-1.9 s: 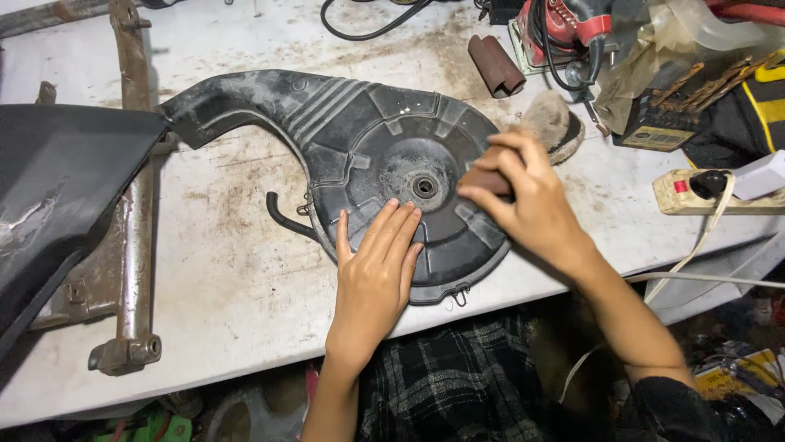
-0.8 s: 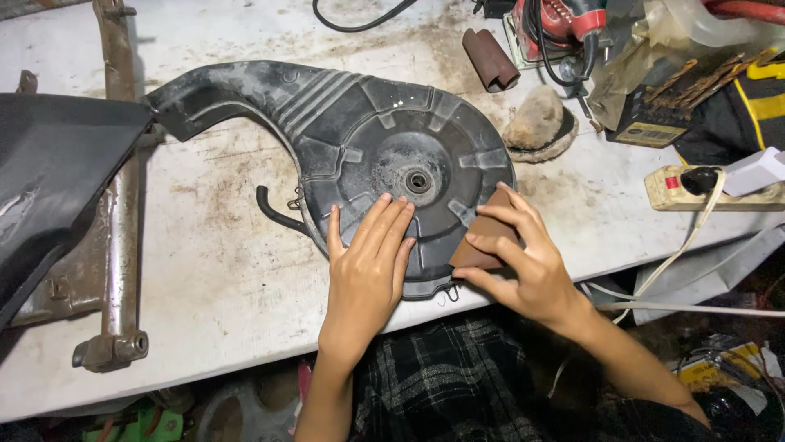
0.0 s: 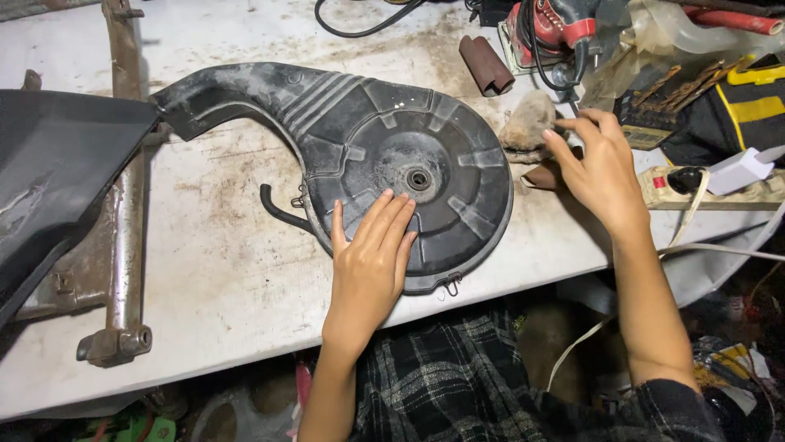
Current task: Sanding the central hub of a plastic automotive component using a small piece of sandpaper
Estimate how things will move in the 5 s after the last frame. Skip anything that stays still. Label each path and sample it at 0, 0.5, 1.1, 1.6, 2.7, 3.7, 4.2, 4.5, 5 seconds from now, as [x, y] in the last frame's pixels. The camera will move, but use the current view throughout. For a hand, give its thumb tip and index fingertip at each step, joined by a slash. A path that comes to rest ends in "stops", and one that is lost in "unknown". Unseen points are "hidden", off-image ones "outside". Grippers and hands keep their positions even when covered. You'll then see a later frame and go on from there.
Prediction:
dirty beige rag: [529, 126] [509, 120] [532, 127] [483, 92] [417, 141] [496, 119] [445, 171] [465, 178] [558, 179]
left hand: [412, 234]/[415, 206] [433, 235]/[416, 207] [419, 242]/[401, 203] [409, 241]/[398, 207] [397, 252]/[386, 220] [388, 251]/[381, 225] [394, 248]/[388, 226] stops
right hand: [550, 137]/[559, 123] [500, 137]/[513, 107] [517, 149]/[531, 108] [501, 115]/[480, 74] [439, 152]/[421, 129] [479, 151]/[459, 153] [474, 197]/[423, 176] [491, 203]/[443, 201] [570, 201]/[531, 197]

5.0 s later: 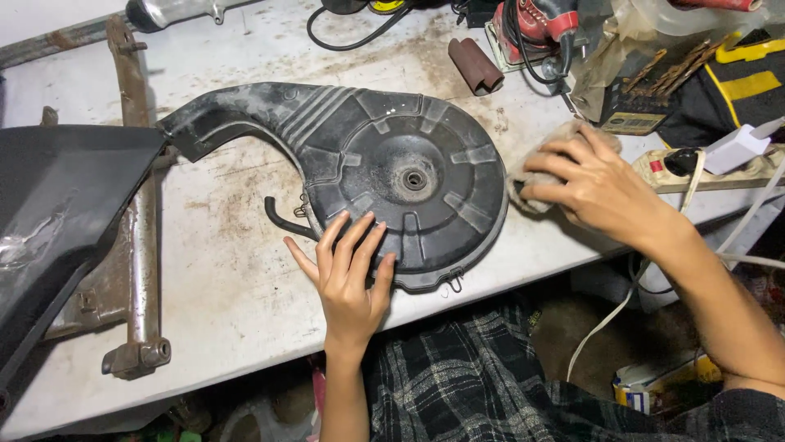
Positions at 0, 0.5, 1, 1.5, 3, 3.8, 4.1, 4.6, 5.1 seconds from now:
folded brown sandpaper: [568, 160] [568, 160] [568, 160] [568, 160] hidden [550, 174] [559, 166] [505, 182] [472, 196]
dirty beige rag: [547, 172] [460, 179] [492, 210] [440, 178] [492, 125] [528, 132] stops
left hand: [394, 252]/[387, 230] [390, 253]/[383, 229] [390, 255]/[384, 231] [392, 257]/[385, 235] [414, 253]/[409, 234] [407, 252]/[403, 237] stops
right hand: [563, 192]/[524, 191] [468, 200]/[451, 179] [497, 223]/[490, 220] [450, 192]/[433, 178] [522, 125]/[489, 127] [517, 184]/[558, 136] [534, 177]/[574, 146] [474, 230]/[494, 172] [447, 240]/[461, 190]

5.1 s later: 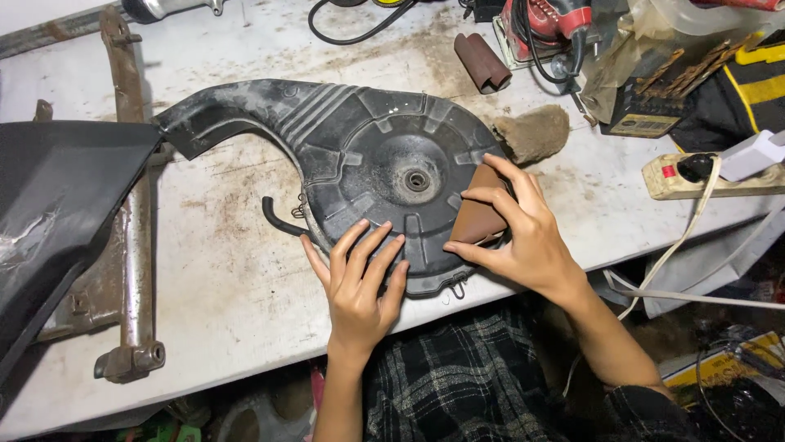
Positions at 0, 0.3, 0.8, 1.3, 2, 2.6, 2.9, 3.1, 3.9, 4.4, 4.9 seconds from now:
folded brown sandpaper: [478, 209] [479, 208] [479, 211] [456, 238] [457, 228] [459, 224] [463, 225] [463, 223] [461, 222] [449, 225] [448, 228]
left hand: [406, 260]/[403, 243] [406, 262]/[401, 240] [407, 262]/[401, 240] [429, 275]/[433, 247] [445, 281]/[459, 265] [423, 280]/[454, 260] [434, 272]/[456, 258] [429, 268]/[448, 250] [443, 266]/[460, 254] [436, 265]/[444, 256] [432, 254]/[435, 249]
right hand: [450, 246]/[465, 195] [448, 249]/[463, 200] [449, 250]/[461, 213] [434, 285]/[459, 233] [469, 260]/[458, 232] [473, 256]/[461, 239] [474, 253]/[463, 235] [475, 243]/[469, 231] [472, 250]/[463, 236] [459, 239]/[449, 211] [459, 250]/[461, 228]

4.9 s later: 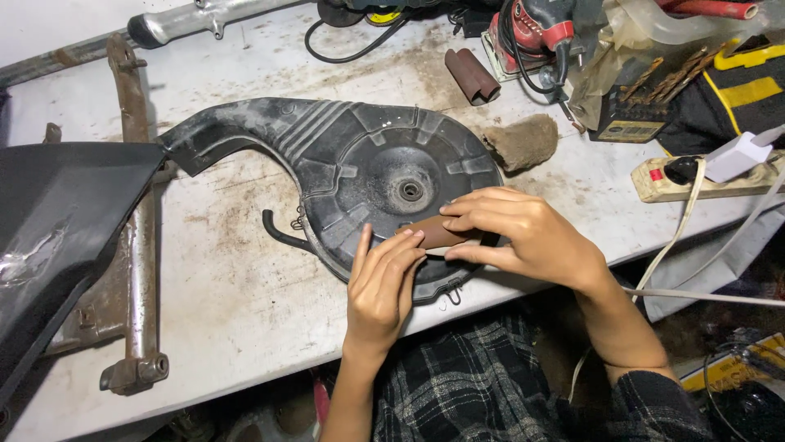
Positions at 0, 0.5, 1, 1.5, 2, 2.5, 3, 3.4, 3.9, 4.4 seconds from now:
folded brown sandpaper: [435, 232] [437, 235] [433, 235] [435, 234] [439, 231] [447, 227] [439, 223] [437, 210] [421, 219] [417, 221]
left hand: [422, 258]/[425, 253] [426, 251]/[423, 238] [432, 254]/[421, 248] [427, 245]/[425, 239] [441, 254]/[426, 242] [442, 253]/[426, 253] [438, 251]/[426, 248] [433, 247]/[426, 238] [409, 262]/[401, 237] [398, 260]/[393, 238]
right hand: [448, 253]/[450, 232] [452, 253]/[452, 238] [459, 248]/[445, 239] [455, 245]/[447, 235] [464, 248]/[454, 242] [464, 251]/[457, 243] [456, 222]/[449, 214] [443, 226]/[443, 216] [397, 261]/[429, 214] [397, 259]/[413, 203]

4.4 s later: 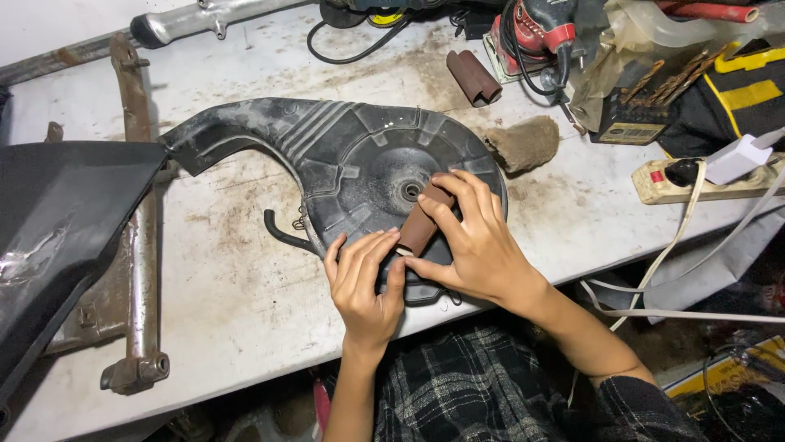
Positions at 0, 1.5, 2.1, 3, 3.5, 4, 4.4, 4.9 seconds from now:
folded brown sandpaper: [423, 220] [451, 204] [463, 213] [454, 209] [445, 229] [473, 178] [474, 184] [455, 217]
left hand: [405, 258]/[399, 237] [410, 261]/[405, 242] [411, 258]/[407, 242] [409, 247]/[399, 225] [407, 248]/[396, 223] [411, 250]/[388, 219] stops
right hand: [403, 258]/[419, 202] [426, 251]/[440, 191] [435, 258]/[447, 207] [427, 259]/[436, 206] [423, 290]/[425, 233] [444, 213]/[458, 170] [446, 220]/[460, 178] [427, 266]/[437, 212]

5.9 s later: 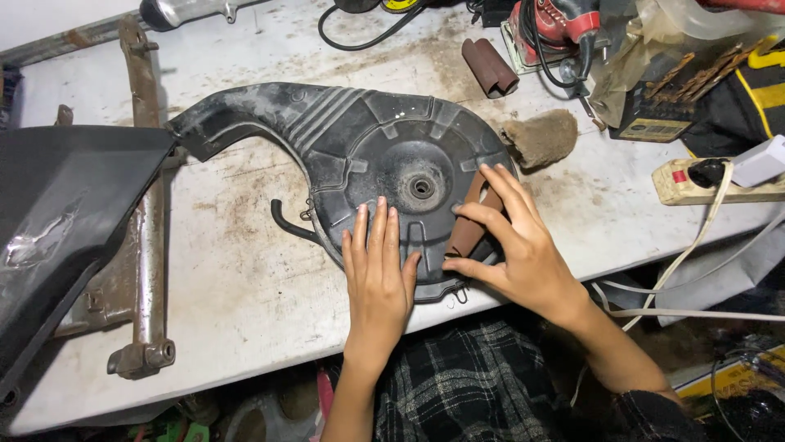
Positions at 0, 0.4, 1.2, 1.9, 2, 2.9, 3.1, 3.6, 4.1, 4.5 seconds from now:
folded brown sandpaper: [472, 216] [473, 218] [475, 230] [477, 224] [476, 226] [467, 234] [482, 216] [474, 220] [478, 214] [466, 230]
right hand: [442, 261]/[456, 209] [444, 266]/[464, 207] [445, 267]/[470, 216] [452, 257]/[457, 217] [447, 259]/[466, 211] [436, 269]/[449, 231] [451, 242]/[467, 206] [447, 257]/[461, 213] [449, 249]/[463, 211] [442, 271]/[459, 231]

